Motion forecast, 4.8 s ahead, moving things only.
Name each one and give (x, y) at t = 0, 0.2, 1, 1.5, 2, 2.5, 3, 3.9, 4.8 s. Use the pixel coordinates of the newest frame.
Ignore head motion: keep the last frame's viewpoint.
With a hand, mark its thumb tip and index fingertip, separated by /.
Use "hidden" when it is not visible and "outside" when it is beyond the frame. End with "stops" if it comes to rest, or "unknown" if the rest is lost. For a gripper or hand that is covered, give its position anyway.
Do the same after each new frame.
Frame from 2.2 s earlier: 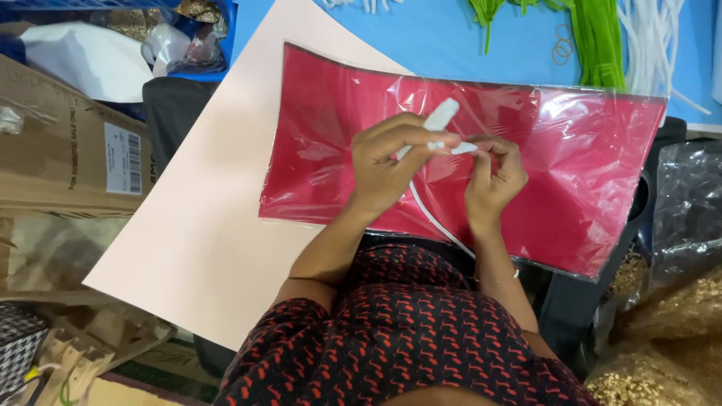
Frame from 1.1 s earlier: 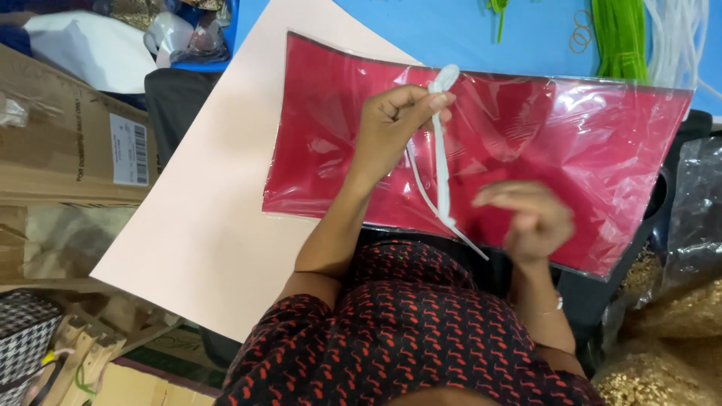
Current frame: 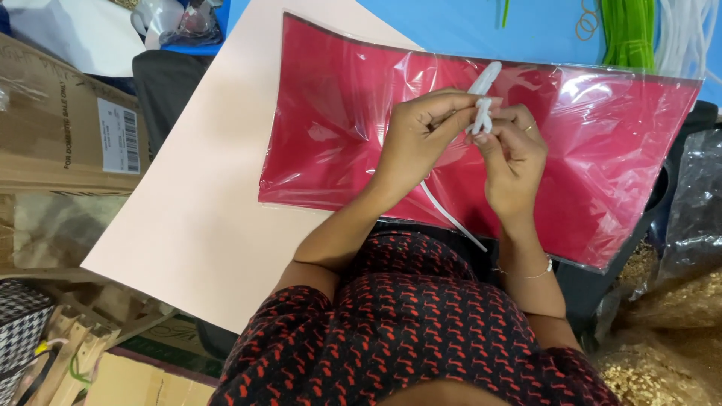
folded white pipe cleaner bundle: (484, 81) (479, 78) (468, 69) (456, 56) (469, 67) (462, 65) (445, 46) (495, 74) (494, 108)
white pipe cleaner: (482, 117) (481, 113) (485, 104) (474, 104) (476, 104) (467, 100) (452, 93) (494, 100) (488, 146)
left hand: (478, 107)/(490, 97) (473, 107)/(487, 92) (466, 100)/(479, 80) (456, 93)/(471, 71) (467, 104)/(487, 74) (456, 92)/(477, 82) (438, 72)/(459, 69) (489, 103)/(508, 95) (489, 146)/(501, 133)
right hand: (478, 129)/(470, 138) (478, 123)/(469, 136) (479, 116)/(470, 130) (478, 118)/(465, 124) (474, 107)/(468, 116) (466, 107)/(463, 120) (458, 109)/(457, 105) (495, 108)/(511, 99) (491, 149)/(493, 144)

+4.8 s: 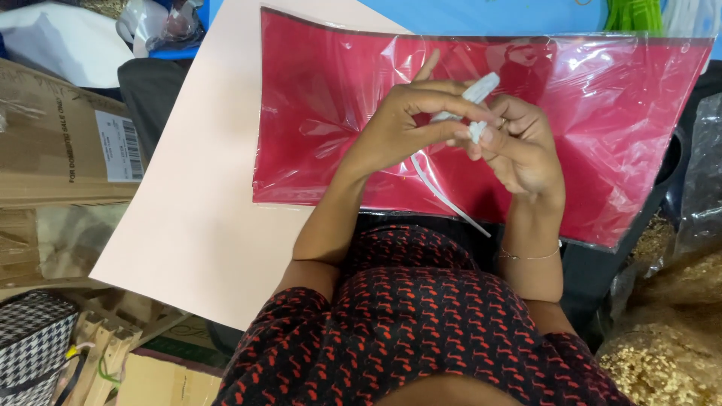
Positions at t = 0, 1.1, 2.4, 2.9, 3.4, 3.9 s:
folded white pipe cleaner bundle: (478, 90) (491, 66) (496, 103) (493, 109) (483, 71) (462, 58)
white pipe cleaner: (476, 131) (494, 97) (489, 130) (485, 136) (493, 109) (495, 117)
left hand: (476, 131)/(488, 117) (495, 105)/(504, 85) (489, 135)/(497, 128) (486, 141)/(494, 133) (493, 108)/(499, 95) (461, 93)/(480, 76)
right hand: (480, 134)/(482, 128) (500, 103)/(504, 102) (472, 125)/(476, 131) (470, 134)/(474, 138) (502, 118)/(508, 111) (503, 115)/(506, 108)

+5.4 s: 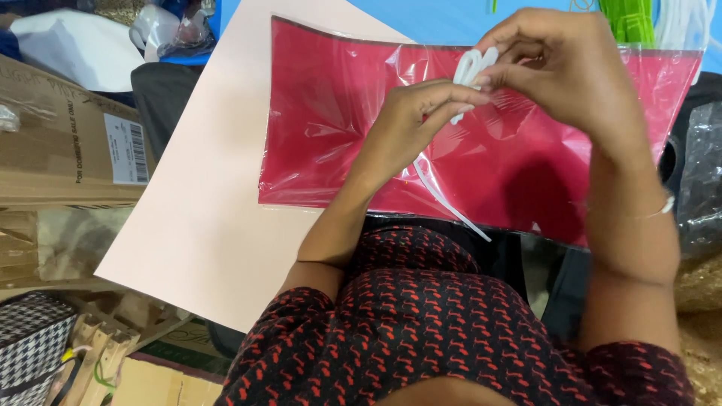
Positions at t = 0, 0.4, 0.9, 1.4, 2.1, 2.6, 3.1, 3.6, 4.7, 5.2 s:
folded white pipe cleaner bundle: (466, 74) (458, 77) (460, 78) (465, 85) (399, 62) (435, 74) (440, 70) (447, 80) (476, 93) (466, 104)
long white pipe cleaner: (440, 198) (440, 198) (440, 198) (440, 198) (460, 114) (440, 122) (433, 126) (447, 167) (462, 163) (462, 185)
left hand: (471, 109)/(486, 98) (460, 108)/(475, 99) (458, 109)/(474, 105) (462, 108)/(476, 102) (412, 78)/(420, 68) (447, 98)/(453, 80) (439, 81)/(448, 82) (446, 104)/(451, 110) (479, 121)/(476, 128) (474, 134)/(470, 145)
right hand: (480, 77)/(476, 54) (471, 68)/(475, 44) (472, 74)/(478, 47) (478, 71)/(486, 43) (453, 123)/(460, 128) (439, 145)/(429, 149) (445, 148)/(427, 153) (481, 150)/(480, 138) (502, 93)/(503, 96) (471, 115)/(468, 111)

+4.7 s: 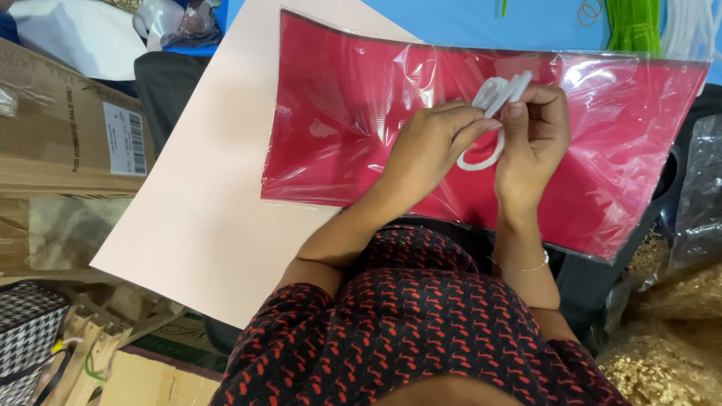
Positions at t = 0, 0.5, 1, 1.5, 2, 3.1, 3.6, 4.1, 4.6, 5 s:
folded white pipe cleaner bundle: (490, 97) (478, 107) (483, 85) (367, 29) (395, 61) (442, 104) (456, 117) (451, 59) (452, 63) (458, 70)
long white pipe cleaner: (474, 167) (472, 189) (457, 189) (409, 107) (420, 135) (449, 175) (459, 182) (449, 126) (475, 113) (478, 123)
left hand: (491, 125)/(488, 133) (485, 138)/(480, 149) (485, 121)/(497, 108) (376, 51)/(391, 44) (411, 92)/(422, 101) (444, 139)/(456, 147) (454, 150)/(468, 159) (457, 91)/(462, 102) (458, 90)/(458, 105) (468, 96)/(462, 120)
right hand: (515, 98)/(515, 101) (483, 119)/(479, 115) (473, 125)/(470, 121) (422, 145)/(430, 140) (440, 170)/(438, 168) (456, 190)/(472, 178) (466, 192)/(464, 196) (459, 160)/(455, 143) (488, 122)/(481, 118) (483, 128)/(492, 125)

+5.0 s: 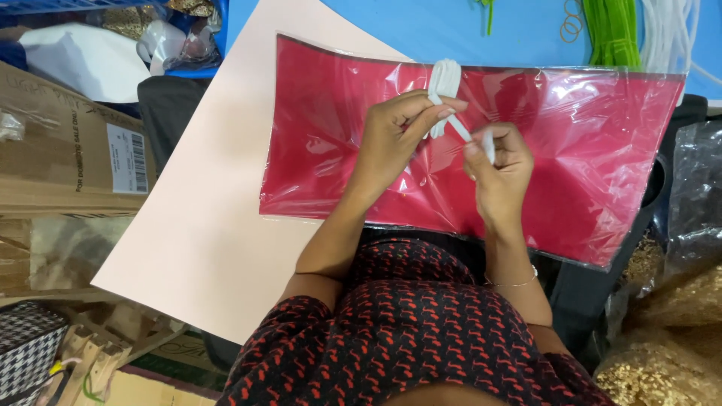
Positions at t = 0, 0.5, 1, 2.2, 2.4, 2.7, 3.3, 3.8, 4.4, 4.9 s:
folded white pipe cleaner bundle: (443, 86) (459, 99) (476, 114) (496, 146) (499, 161) (490, 178) (501, 178) (487, 168) (494, 167) (499, 166)
long white pipe cleaner: (466, 135) (538, 134) (538, 139) (534, 155) (548, 155) (525, 154) (570, 139) (548, 125) (563, 129) (569, 135)
left hand: (454, 110)/(450, 133) (458, 137)/(473, 116) (470, 152)/(484, 133) (488, 180)/(503, 168) (492, 187)/(505, 184) (483, 193)/(495, 196) (493, 201)/(507, 196) (513, 164)/(518, 146) (508, 156)/(508, 154) (512, 162)/(519, 164)
right hand: (473, 139)/(481, 136) (537, 124)/(537, 131) (542, 126)/(541, 140) (532, 146)/(536, 151) (536, 147)/(509, 128) (510, 149)/(497, 159) (632, 90)/(590, 107) (588, 80)/(558, 95) (591, 101)/(560, 112) (607, 99)/(576, 111)

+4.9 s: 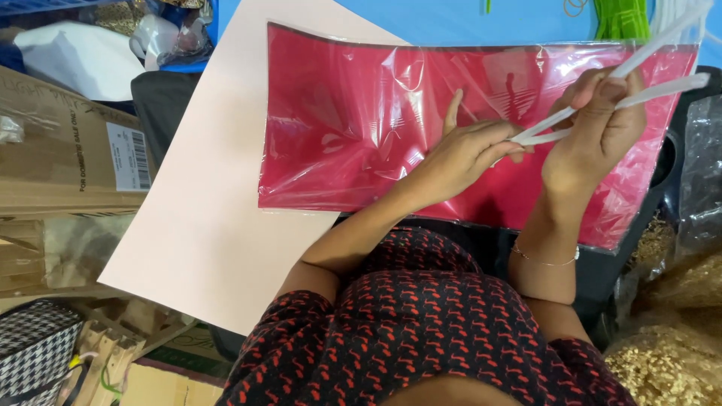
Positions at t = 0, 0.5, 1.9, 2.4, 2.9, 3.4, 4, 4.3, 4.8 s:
folded white pipe cleaner bundle: (502, 153) (503, 169) (478, 139) (467, 130) (456, 145) (457, 131) (444, 121) (428, 112) (423, 112)
long white pipe cleaner: (575, 117) (581, 120) (516, 88) (552, 118) (546, 134) (523, 111) (512, 90) (508, 77) (498, 75)
left hand: (515, 148)/(523, 150) (514, 157)/(529, 167) (486, 117)/(489, 107) (488, 130)/(495, 119) (483, 149)/(484, 143) (469, 136)/(475, 125) (466, 125)/(464, 113) (460, 111)/(456, 103) (450, 109)/(454, 92)
right hand: (615, 78)/(583, 92) (623, 84)/(588, 93) (502, 107)/(491, 107) (501, 125)/(517, 121) (496, 133)/(498, 135) (480, 122)/(481, 122) (480, 105)/(477, 110) (472, 95)/(471, 100) (477, 90)/(477, 94)

